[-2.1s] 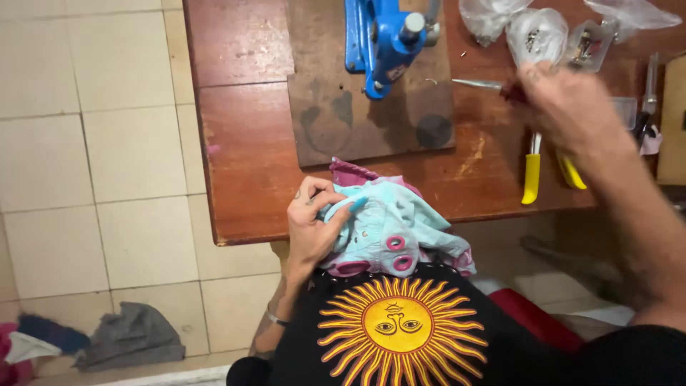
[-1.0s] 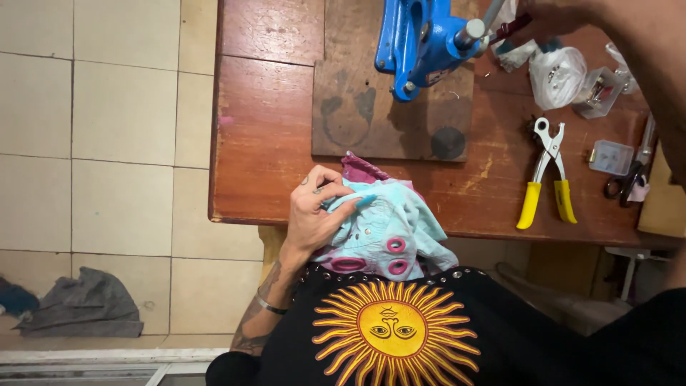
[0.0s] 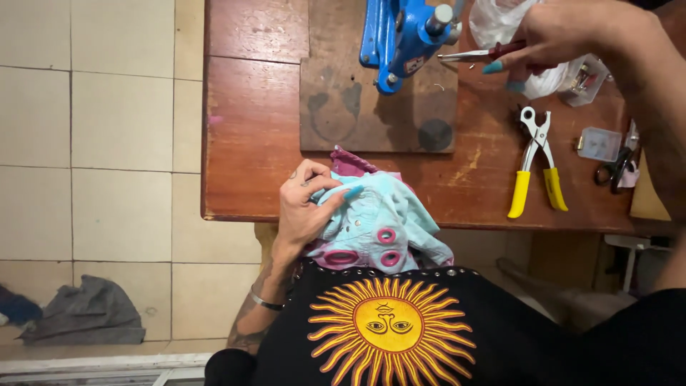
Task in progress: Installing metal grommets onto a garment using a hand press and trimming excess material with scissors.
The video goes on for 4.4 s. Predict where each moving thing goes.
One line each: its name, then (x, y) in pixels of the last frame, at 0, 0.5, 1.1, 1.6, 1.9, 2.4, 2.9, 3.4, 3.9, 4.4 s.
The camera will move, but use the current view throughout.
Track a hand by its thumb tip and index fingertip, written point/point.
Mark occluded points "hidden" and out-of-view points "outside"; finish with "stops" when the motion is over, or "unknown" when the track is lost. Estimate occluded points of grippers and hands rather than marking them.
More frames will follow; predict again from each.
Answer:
red-handled needle-nose pliers: (493, 51) (496, 40) (494, 51) (507, 50) (524, 66) (571, 181) (530, 227) (519, 232) (467, 221) (468, 226)
small metal rivet post: hidden hidden hidden hidden hidden hidden hidden (454, 165) (420, 188) (414, 190)
left hand: (351, 189)/(343, 186) (349, 190)/(342, 186) (350, 192)/(343, 188) (349, 192)/(342, 189) (344, 192)/(340, 186) (480, 81)/(489, 66) (488, 58)/(482, 60) (458, 147)/(455, 166) (430, 171)/(415, 193) (430, 174)/(412, 190)
right hand: (497, 67)/(523, 80) (505, 53)/(526, 62) (519, 54)/(537, 56) (521, 51)/(543, 65) (514, 79)/(524, 98) (560, 183)/(524, 199) (521, 223)/(503, 232) (502, 231)/(508, 243) (466, 235)/(475, 233) (459, 234)/(478, 242)

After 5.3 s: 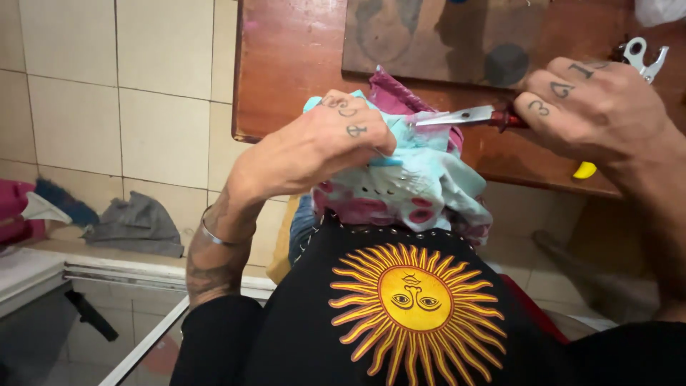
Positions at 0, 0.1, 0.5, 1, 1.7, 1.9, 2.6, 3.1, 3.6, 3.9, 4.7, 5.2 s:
light blue and pink garment with grommets: (405, 172) (407, 176) (397, 170) (401, 163) (401, 150) (398, 153) (400, 158) (386, 196) (401, 184) (409, 179) (411, 159) (412, 157)
red-handled needle-nose pliers: (496, 116) (488, 120) (458, 114) (478, 108) (509, 92) (499, 111) (496, 111) (396, 164) (452, 132) (506, 112) (492, 81) (484, 97)
small metal rivet post: (412, 123) (406, 137) hidden hidden (454, 77) (448, 100) (528, 64) (419, 135) (487, 108) (551, 71) hidden hidden
left hand: (380, 153)/(383, 154) (389, 153)/(387, 158) (390, 135)/(391, 132) (407, 88)/(402, 89) (371, 171)/(350, 154) (362, 183)/(362, 185) (365, 198)/(351, 195) (362, 232)/(327, 223) (382, 199)/(373, 186) (400, 188)/(395, 180) (425, 110)/(423, 115) (436, 98)/(415, 111)
right hand: (527, 79)/(544, 109) (511, 88)/(524, 107) (473, 90)/(482, 93) (482, 108)/(506, 97) (479, 100)/(499, 114) (471, 118)/(494, 132) (481, 143)/(467, 139) (402, 187)/(378, 172) (443, 152)/(451, 151) (493, 138)/(477, 146) (493, 75)/(524, 70) (484, 88)/(513, 90)

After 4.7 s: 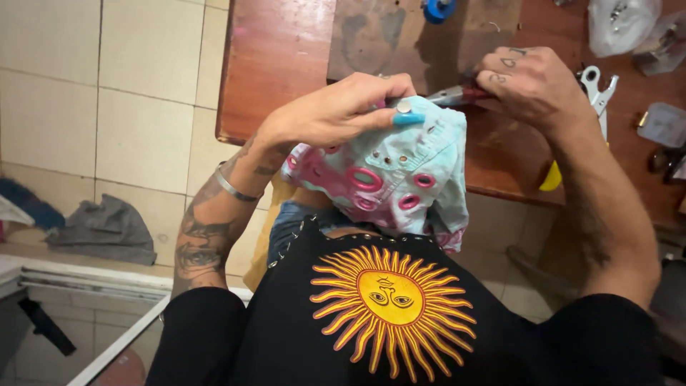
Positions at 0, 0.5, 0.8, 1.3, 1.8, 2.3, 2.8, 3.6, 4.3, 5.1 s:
light blue and pink garment with grommets: (391, 166) (382, 168) (383, 170) (380, 172) (380, 180) (363, 182) (357, 180) (369, 178) (386, 176) (430, 156)
red-handled needle-nose pliers: (465, 94) (458, 108) (464, 110) (466, 113) (482, 78) (460, 94) (453, 108) (473, 115) (465, 137) (531, 110)
left hand: (403, 113)/(401, 118) (413, 104)/(394, 116) (411, 105)/(395, 117) (402, 110)/(395, 119) (386, 142)/(402, 140) (380, 150)/(401, 143) (398, 128)/(405, 127) (412, 117)/(402, 119) (403, 150)/(407, 134) (428, 100)/(440, 90)
right hand: (465, 89)/(493, 86) (457, 100)/(483, 103) (465, 103)/(487, 104) (456, 110)/(487, 109) (485, 64)/(509, 79) (471, 67)/(485, 72) (467, 86)/(473, 88) (473, 105)/(493, 103) (447, 151)/(469, 153) (516, 120)/(540, 130)

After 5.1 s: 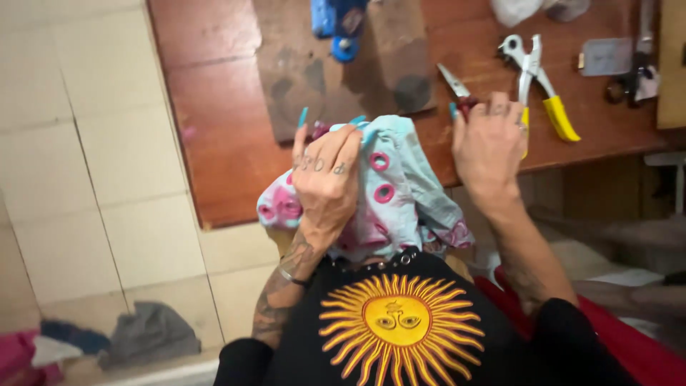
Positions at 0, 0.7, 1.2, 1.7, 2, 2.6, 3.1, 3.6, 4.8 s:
light blue and pink garment with grommets: (375, 191) (375, 166) (368, 171) (341, 193) (341, 192) (342, 194) (343, 194) (341, 198) (340, 192)
red-handled needle-nose pliers: (466, 101) (449, 91) stops
left hand: (352, 146)/(361, 131) (355, 123)/(363, 113) (359, 121)/(364, 114) (352, 135)/(357, 124) (357, 137)/(364, 128) (359, 135)/(366, 132) (363, 134)/(369, 131) (362, 136)/(368, 133) (359, 132)/(364, 131)
right hand: (458, 115)/(482, 115) outside outside/(510, 0) (369, 120)/(371, 109) (375, 116)/(378, 109) (382, 117)/(384, 112) (381, 116)/(382, 113) (385, 119)/(385, 116) (381, 126)/(378, 120)

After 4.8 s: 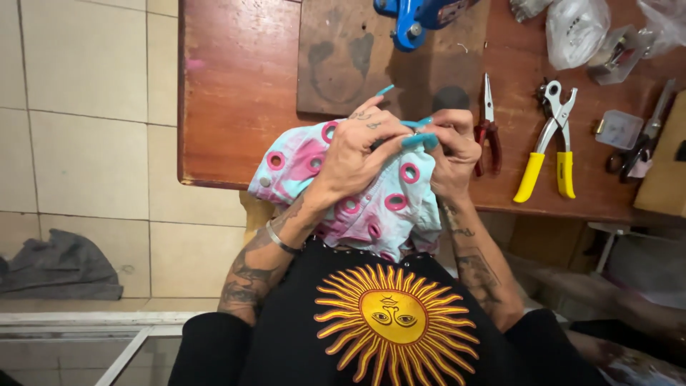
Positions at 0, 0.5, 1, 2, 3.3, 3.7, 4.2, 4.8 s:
light blue and pink garment with grommets: (362, 191) (388, 204) (386, 223) (380, 192) (381, 145) (377, 147) (385, 148) (385, 143)
small metal rivet cap: (416, 133) (422, 158) (429, 191) hidden hidden hidden hidden hidden
left hand: (411, 137)/(414, 137) (420, 178)/(422, 166) (396, 189)/(423, 135) (398, 95)/(402, 94) outside (391, 17)/outside outside/(388, 12) outside
right hand: (424, 134)/(420, 126) (456, 152)/(436, 126) (436, 194)/(435, 181) (433, 93)/(433, 84) (446, 13)/(442, 7) (427, 9)/(433, 18) (476, 19)/(477, 20) (448, 28)/(444, 45)

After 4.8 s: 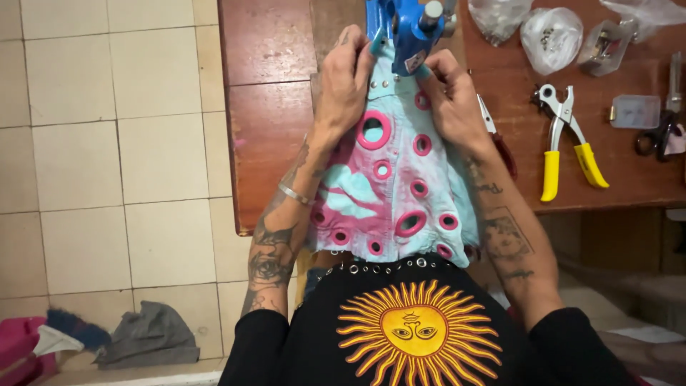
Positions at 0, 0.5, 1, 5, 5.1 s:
light blue and pink garment with grommets: (391, 166) (387, 171) (382, 179) (397, 173) (394, 175)
left hand: (369, 46)/(364, 61) (366, 56)/(354, 69) (391, 89)/(393, 58) (364, 71)/(361, 37) (380, 66)/(373, 55)
right hand: (418, 69)/(421, 81) (414, 74)/(418, 87) (410, 77)/(416, 91) outside (438, 56)/(435, 58)

